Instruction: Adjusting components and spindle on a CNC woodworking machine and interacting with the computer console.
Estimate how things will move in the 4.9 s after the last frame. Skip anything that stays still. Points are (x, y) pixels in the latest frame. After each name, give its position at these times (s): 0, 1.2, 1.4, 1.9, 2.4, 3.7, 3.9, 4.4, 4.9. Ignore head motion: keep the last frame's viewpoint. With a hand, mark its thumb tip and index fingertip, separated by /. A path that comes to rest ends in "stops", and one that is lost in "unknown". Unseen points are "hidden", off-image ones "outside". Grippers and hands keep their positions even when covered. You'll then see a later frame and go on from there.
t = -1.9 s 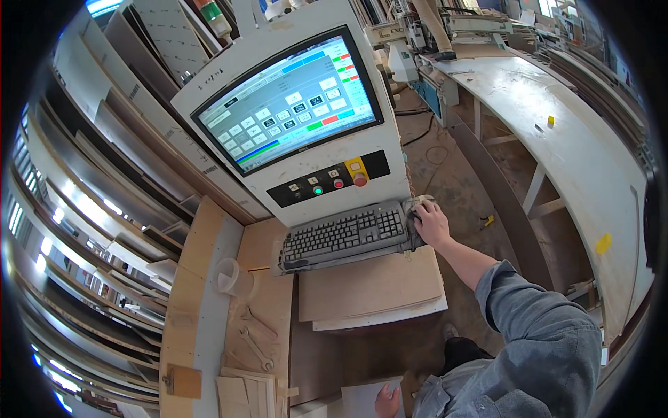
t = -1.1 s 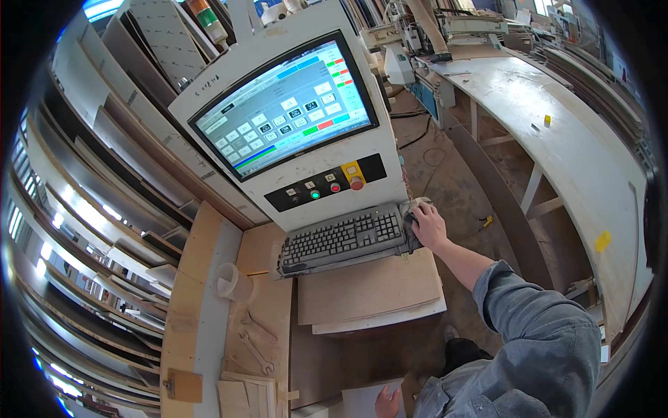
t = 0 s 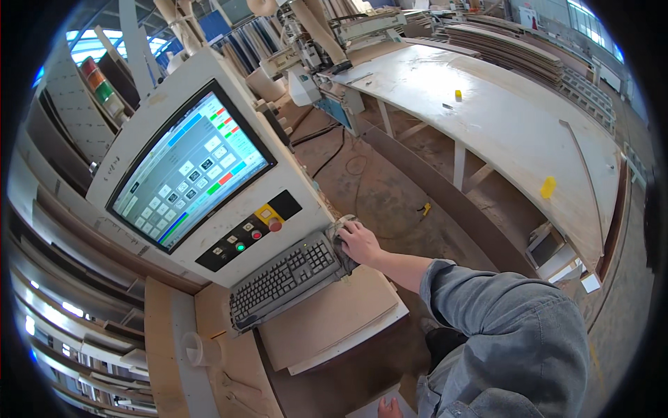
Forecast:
left hand: (397, 398)/(385, 395) (397, 400)/(389, 396) (399, 397)/(391, 392) (401, 393)/(392, 389) (407, 372)/(403, 367) (345, 164)/(341, 168) (333, 151)/(329, 155) (307, 147)/(305, 154) (286, 131)/(284, 134)
right hand: (346, 243)/(342, 232) (345, 242)/(341, 233) (348, 240)/(343, 230) (347, 241)/(342, 230) (345, 243)/(343, 227) (373, 147)/(376, 150) (372, 136)/(375, 139) (326, 94)/(328, 91) (324, 79)/(326, 75)

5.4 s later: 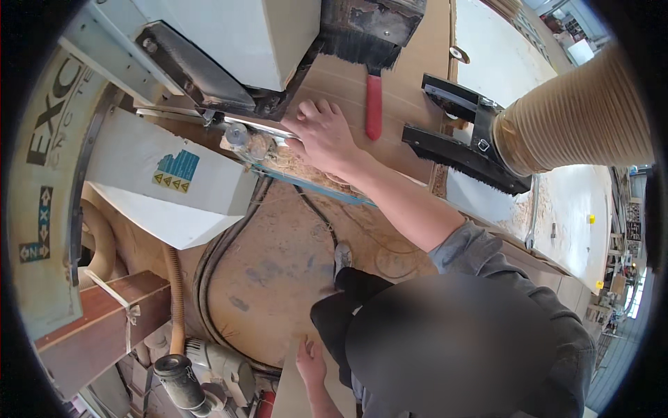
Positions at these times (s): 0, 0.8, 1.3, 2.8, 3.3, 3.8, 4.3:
black spindle collet nut: hidden (259, 88) (250, 80) stops
left hand: (318, 343)/(306, 336) (253, 167)/(236, 141) (249, 74)/(236, 64) (258, 73)/(249, 55) (256, 72)/(245, 63) (253, 73)/(240, 57) (255, 77)/(248, 60)
right hand: (292, 145)/(288, 123) (285, 124)/(297, 100) (251, 106)/(254, 86) (254, 98)/(258, 89) (250, 100)/(251, 93) (255, 106)/(257, 104) (248, 109)/(265, 83)

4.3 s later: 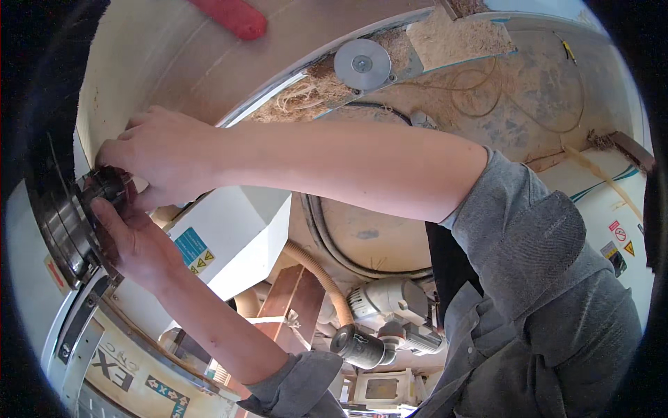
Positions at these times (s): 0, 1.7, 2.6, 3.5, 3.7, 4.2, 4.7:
small metal router bit: hidden (135, 159) hidden (134, 174) (137, 171) (140, 169) (143, 168)
right hand: (140, 199)/(117, 168) (147, 158)/(149, 147) (130, 188)/(109, 160) (125, 215)/(107, 160) (129, 213)/(110, 161) (126, 203)/(114, 167) (140, 192)/(126, 168)

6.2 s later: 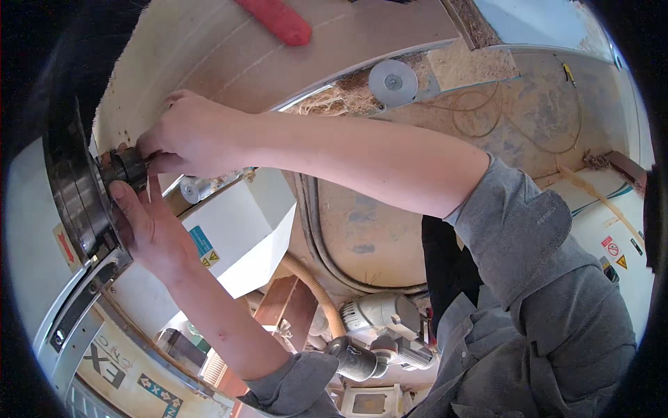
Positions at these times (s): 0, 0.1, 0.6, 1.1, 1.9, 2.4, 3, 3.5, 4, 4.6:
right hand: (161, 173)/(148, 162) (148, 172)/(134, 153) (157, 189)/(134, 147) (150, 199)/(132, 153) (155, 173)/(158, 165) (157, 176)/(157, 161) (161, 174)/(160, 159) (159, 174)/(155, 159) (157, 176)/(152, 161) (161, 165)/(165, 156)

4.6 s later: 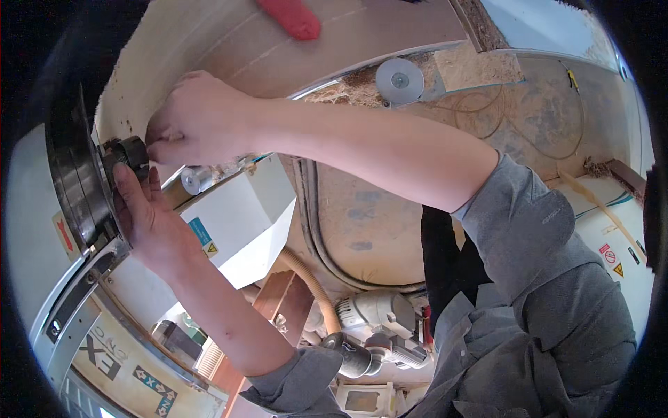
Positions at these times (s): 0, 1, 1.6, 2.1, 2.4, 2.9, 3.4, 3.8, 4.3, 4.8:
black spindle collet nut: (133, 156) (138, 153) (134, 154) (133, 160) (137, 157) (137, 155) (155, 124) hidden hidden hidden
small metal router bit: (165, 138) (173, 137) (167, 140) (164, 143) hidden hidden hidden (375, 137) stops
left hand: (119, 167)/(110, 160) (118, 168)/(115, 157) (116, 173)/(111, 158) (140, 157)/(129, 155) (152, 150)/(134, 150) (151, 148)/(134, 149) (332, 251)/(294, 246) (440, 269)/(416, 262) (458, 229)/(442, 230) (447, 236)/(430, 240)
right hand: (163, 156)/(167, 147) (165, 176)/(149, 133) (153, 184)/(135, 138) (167, 148)/(134, 130) (168, 148)/(137, 129) (209, 143)/(185, 119) (237, 136)/(210, 119) (217, 149)/(202, 115) (390, 140)/(384, 140) (384, 138)/(381, 135)

